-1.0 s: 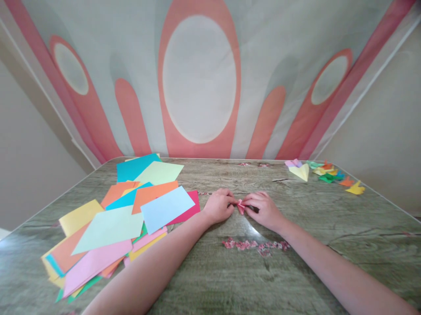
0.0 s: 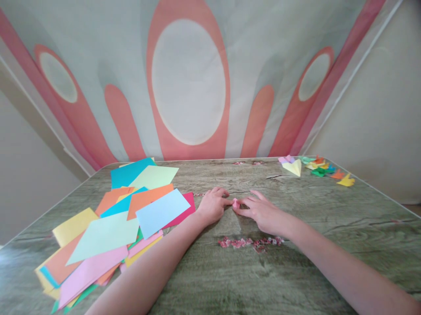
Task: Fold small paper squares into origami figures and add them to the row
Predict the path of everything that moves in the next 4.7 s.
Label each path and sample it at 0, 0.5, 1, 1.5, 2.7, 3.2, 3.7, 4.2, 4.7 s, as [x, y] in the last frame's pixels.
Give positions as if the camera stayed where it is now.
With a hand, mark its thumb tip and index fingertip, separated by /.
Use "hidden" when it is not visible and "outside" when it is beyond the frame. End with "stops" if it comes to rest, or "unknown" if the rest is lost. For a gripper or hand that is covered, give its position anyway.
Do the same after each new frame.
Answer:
left hand: [227, 203]/[237, 203] [232, 209]/[236, 203] [231, 214]/[236, 210] [232, 214]/[234, 212] [228, 208]/[235, 209] [238, 207]/[236, 204] [240, 206]/[234, 204] [237, 206]/[234, 198] [237, 205]/[236, 204]
right hand: [253, 214]/[233, 211] [261, 217]/[237, 219] [259, 206]/[238, 210] [253, 203]/[239, 204] [239, 210]/[233, 205] [240, 206]/[233, 205] [240, 202]/[237, 204] [238, 197]/[242, 200] [239, 199]/[240, 201]

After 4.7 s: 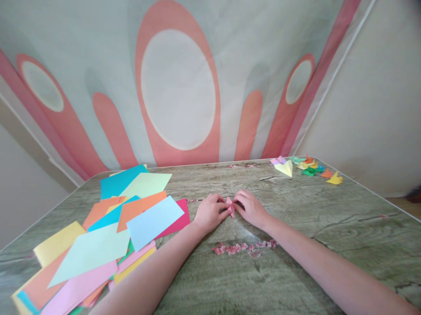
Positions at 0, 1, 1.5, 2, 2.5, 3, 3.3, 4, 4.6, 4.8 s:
left hand: [231, 211]/[231, 210] [230, 210]/[229, 211] [230, 210]/[227, 208] [230, 212]/[229, 210] [226, 208]/[232, 207] [230, 213]/[237, 212] [233, 216]/[238, 209] [236, 221]/[239, 213] [237, 222]/[237, 214] [237, 223]/[236, 215]
right hand: [233, 204]/[234, 206] [233, 209]/[233, 210] [233, 211]/[232, 212] [234, 212]/[231, 213] [236, 211]/[232, 214] [236, 212]/[232, 213] [241, 208]/[237, 210] [244, 209]/[235, 210] [239, 209]/[233, 207] [237, 209]/[233, 206]

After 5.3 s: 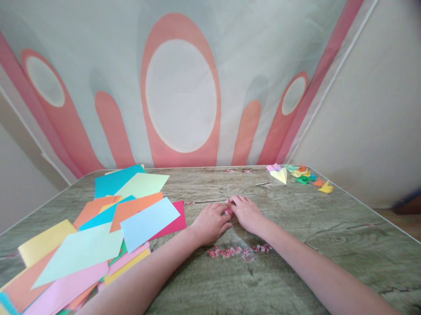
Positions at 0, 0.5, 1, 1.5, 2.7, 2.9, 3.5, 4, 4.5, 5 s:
left hand: [232, 226]/[231, 220] [233, 225]/[233, 218] [225, 214]/[225, 212] [229, 218]/[232, 212] [230, 214]/[230, 214] [228, 212]/[229, 214] [224, 208]/[226, 199] [225, 207]/[222, 199] [226, 213]/[224, 217] [229, 220]/[228, 208]
right hand: [231, 210]/[227, 206] [237, 209]/[228, 209] [237, 213]/[230, 216] [237, 214]/[228, 215] [237, 211]/[228, 212] [239, 211]/[228, 211] [239, 213]/[228, 211] [237, 214]/[223, 211] stops

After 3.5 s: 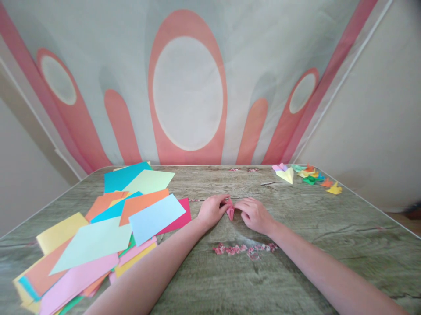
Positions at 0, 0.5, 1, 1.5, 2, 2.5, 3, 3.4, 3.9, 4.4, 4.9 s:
left hand: [229, 206]/[231, 197] [230, 205]/[227, 197] [232, 211]/[229, 215] [234, 218]/[233, 205] [233, 219]/[229, 213] [234, 221]/[230, 212] [234, 223]/[231, 212] [237, 225]/[230, 213] [234, 218]/[231, 213] [231, 212]/[231, 213] [231, 212]/[233, 209]

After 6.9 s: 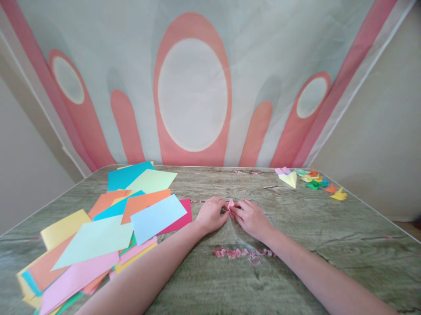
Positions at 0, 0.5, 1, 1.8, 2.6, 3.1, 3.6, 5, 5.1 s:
left hand: [228, 212]/[228, 211] [228, 210]/[228, 211] [230, 209]/[225, 205] [238, 202]/[236, 203] [238, 200]/[237, 205] [239, 204]/[236, 210] [240, 204]/[236, 211] [240, 203]/[238, 208] [239, 202]/[237, 208]
right hand: [234, 214]/[229, 211] [231, 213]/[229, 210] [230, 214]/[233, 205] [238, 202]/[238, 207] [237, 205]/[239, 212] [244, 199]/[240, 199] [242, 203]/[238, 196] [240, 203]/[240, 200] [240, 203]/[240, 202]

